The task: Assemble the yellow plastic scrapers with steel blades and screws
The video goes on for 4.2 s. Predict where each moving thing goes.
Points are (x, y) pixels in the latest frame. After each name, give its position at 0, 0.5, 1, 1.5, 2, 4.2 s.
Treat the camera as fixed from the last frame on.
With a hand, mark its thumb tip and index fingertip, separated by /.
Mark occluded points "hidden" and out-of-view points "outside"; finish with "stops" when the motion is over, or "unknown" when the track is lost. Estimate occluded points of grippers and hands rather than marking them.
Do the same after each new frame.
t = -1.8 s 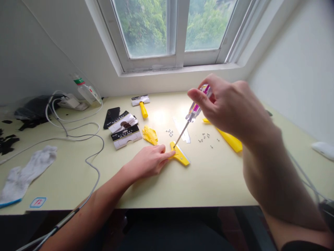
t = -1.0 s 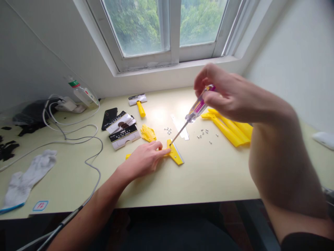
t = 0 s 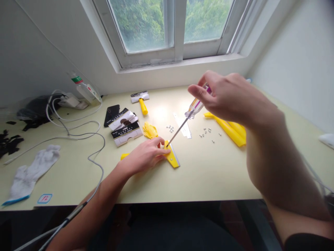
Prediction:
purple-handled screwdriver: (189, 115) (186, 118) (184, 116) (181, 116) (188, 112) hidden
right hand: (195, 91)/(196, 92) (193, 100)/(196, 95) (196, 95)/(198, 96) (190, 101)/(188, 92) (194, 97)/(198, 85) unknown

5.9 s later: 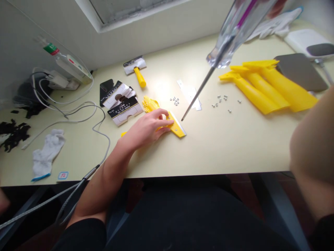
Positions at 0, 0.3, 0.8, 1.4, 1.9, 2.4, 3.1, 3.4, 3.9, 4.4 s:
purple-handled screwdriver: hidden (228, 65) (192, 117) (187, 132) stops
yellow scraper handle: (168, 123) (167, 124) (153, 109) (151, 105) (152, 106) (153, 107) (154, 109) (155, 108) (155, 107) (150, 104)
steel scraper blade: (178, 123) (178, 123) (164, 104) (161, 98) (160, 91) (190, 93) (190, 99) stops
left hand: (170, 129)/(175, 125) (169, 129)/(176, 127) (155, 116)/(164, 110) (154, 113)/(162, 105) (155, 112)/(161, 106) (157, 113)/(163, 108) (160, 114)/(167, 109) (160, 114)/(167, 109) (159, 113)/(166, 108) (153, 110)/(161, 104)

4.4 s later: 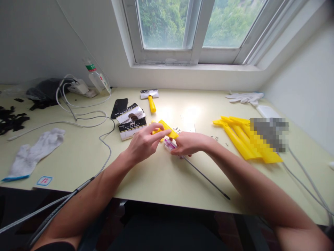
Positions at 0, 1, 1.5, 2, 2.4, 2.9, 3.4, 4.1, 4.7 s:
purple-handled screwdriver: (186, 160) (210, 102) (199, 117) (198, 129) (205, 131) (213, 135) (221, 114) (219, 111) (218, 115)
yellow scraper handle: (161, 131) (164, 141) (163, 143) (166, 148) (166, 148) (167, 147) (166, 148) (169, 148) (170, 148)
left hand: (161, 136)/(170, 133) (166, 143)/(172, 145) (165, 145)/(173, 147) (170, 151)/(176, 153) (170, 151)/(176, 152) (170, 151)/(176, 153) (169, 150)/(176, 152) (169, 150)/(177, 152) (172, 151)/(179, 152)
right hand: (174, 153)/(179, 153) (216, 90)/(230, 68) (210, 107)/(217, 70) (217, 115)/(205, 99) (219, 116)/(211, 108) (224, 124)/(217, 108) (247, 90)/(237, 88) (242, 87)/(235, 86) (232, 92)/(226, 90)

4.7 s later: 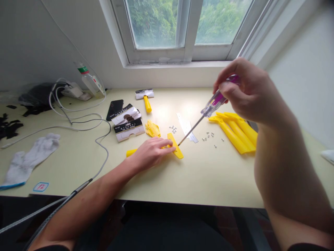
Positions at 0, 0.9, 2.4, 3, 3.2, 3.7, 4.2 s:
purple-handled screwdriver: (208, 111) (202, 110) (192, 116) (195, 111) (206, 100) (210, 95) (223, 89)
yellow scraper handle: (166, 146) (166, 147) (168, 149) (169, 149) (167, 146) (162, 139) (149, 152)
left hand: (168, 149)/(175, 150) (169, 151)/(175, 152) (170, 152)/(177, 152) (170, 152)/(177, 152) (167, 149)/(176, 151) (163, 143)/(172, 142) (161, 137)/(165, 126)
right hand: (222, 88)/(215, 85) (219, 90)/(215, 87) (194, 106)/(186, 86) (196, 98)/(192, 81) (215, 81)/(218, 53) (222, 71)/(227, 50) (240, 60)/(251, 34)

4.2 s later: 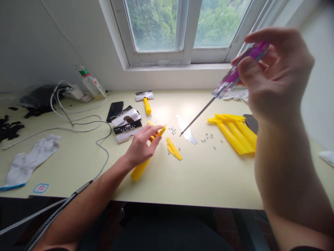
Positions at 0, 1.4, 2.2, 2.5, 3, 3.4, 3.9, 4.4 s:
purple-handled screwdriver: (219, 92) (273, 87) (234, 85) (200, 88) (184, 110) stops
yellow scraper handle: (148, 153) (234, 129) stops
left hand: (160, 138)/(164, 128) (232, 113)/(230, 111) (185, 137)/(189, 140) (165, 138)/(168, 136) (169, 151)/(171, 152) (170, 155)/(172, 156) (168, 152)/(170, 155) (168, 152)/(169, 157)
right hand: (235, 65)/(244, 40) (312, 45)/outside (270, 47)/(285, 20) (209, 83)/(218, 77) (189, 116)/(186, 116) (180, 150)/(179, 148) (195, 140)/(188, 140) (212, 126)/(210, 126)

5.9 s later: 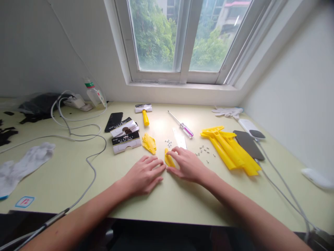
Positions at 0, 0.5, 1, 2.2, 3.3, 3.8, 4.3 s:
yellow clamp plate: (169, 159) (171, 152) (181, 139) (151, 151) hidden hidden hidden
assembled yellow scraper: (145, 116) (145, 116) (145, 116) (143, 116) (155, 119) (169, 129) (164, 129)
printed cardboard sleeve: (144, 108) (144, 108) (144, 108) (141, 108) (163, 115) (165, 121) (173, 139)
left hand: (161, 178)/(167, 168) (163, 177)/(166, 163) (174, 171)/(173, 150) (157, 128)/(155, 127) (156, 138)/(157, 133) (158, 146)/(153, 134) (153, 146)/(159, 145)
right hand: (170, 165)/(169, 157) (178, 154)/(175, 154) (187, 141)/(184, 137) (180, 123)/(180, 122) (177, 109)/(177, 107) (169, 118)/(175, 121) (166, 124)/(169, 125)

